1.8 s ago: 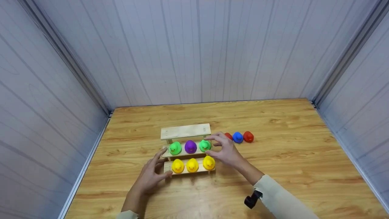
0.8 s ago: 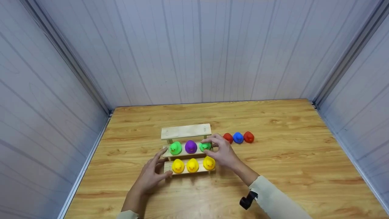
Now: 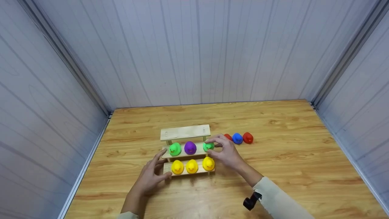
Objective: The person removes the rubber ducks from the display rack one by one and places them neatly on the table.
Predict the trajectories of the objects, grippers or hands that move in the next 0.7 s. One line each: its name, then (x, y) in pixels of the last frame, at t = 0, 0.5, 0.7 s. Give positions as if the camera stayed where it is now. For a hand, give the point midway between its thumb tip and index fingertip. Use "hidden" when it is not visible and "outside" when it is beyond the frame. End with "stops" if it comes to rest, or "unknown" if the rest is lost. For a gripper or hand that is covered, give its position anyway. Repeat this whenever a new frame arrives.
green rubber duck: (208, 147) (216, 144) (219, 145)
right hand: (203, 146) (212, 144) (215, 144)

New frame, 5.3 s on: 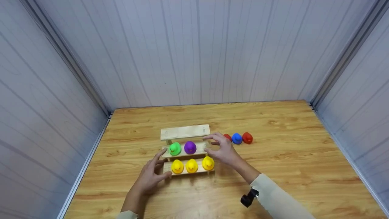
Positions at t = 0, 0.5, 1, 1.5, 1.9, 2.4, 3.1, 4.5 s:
purple rubber duck: (190, 147) (190, 147) (190, 147) (190, 148) (190, 148) (190, 148) (194, 147) (215, 143)
right hand: (201, 143) (197, 144) (192, 146) (186, 147) (185, 148) (185, 147) (189, 146) (211, 142)

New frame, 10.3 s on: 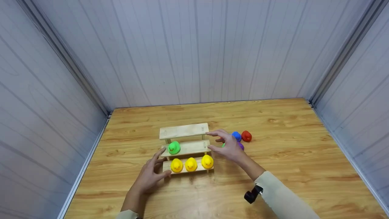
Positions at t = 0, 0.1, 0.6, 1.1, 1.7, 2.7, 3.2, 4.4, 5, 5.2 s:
green rubber duck: (174, 147) (174, 147) (174, 147) (174, 147) (174, 147) (174, 148) (174, 149) (175, 148) (182, 148) (185, 148)
right hand: (205, 139) (203, 139) (191, 141) (182, 144) (172, 146) (168, 147) (168, 149) (170, 149) (177, 147) (180, 147)

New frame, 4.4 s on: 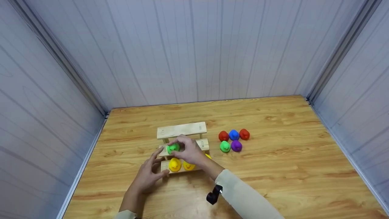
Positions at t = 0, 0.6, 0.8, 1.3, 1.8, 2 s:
green rubber duck: (173, 148) (179, 147) (183, 147) (192, 145) (203, 143) (206, 142)
right hand: (167, 148) (174, 146) (178, 146) (187, 144) (198, 142) (201, 141)

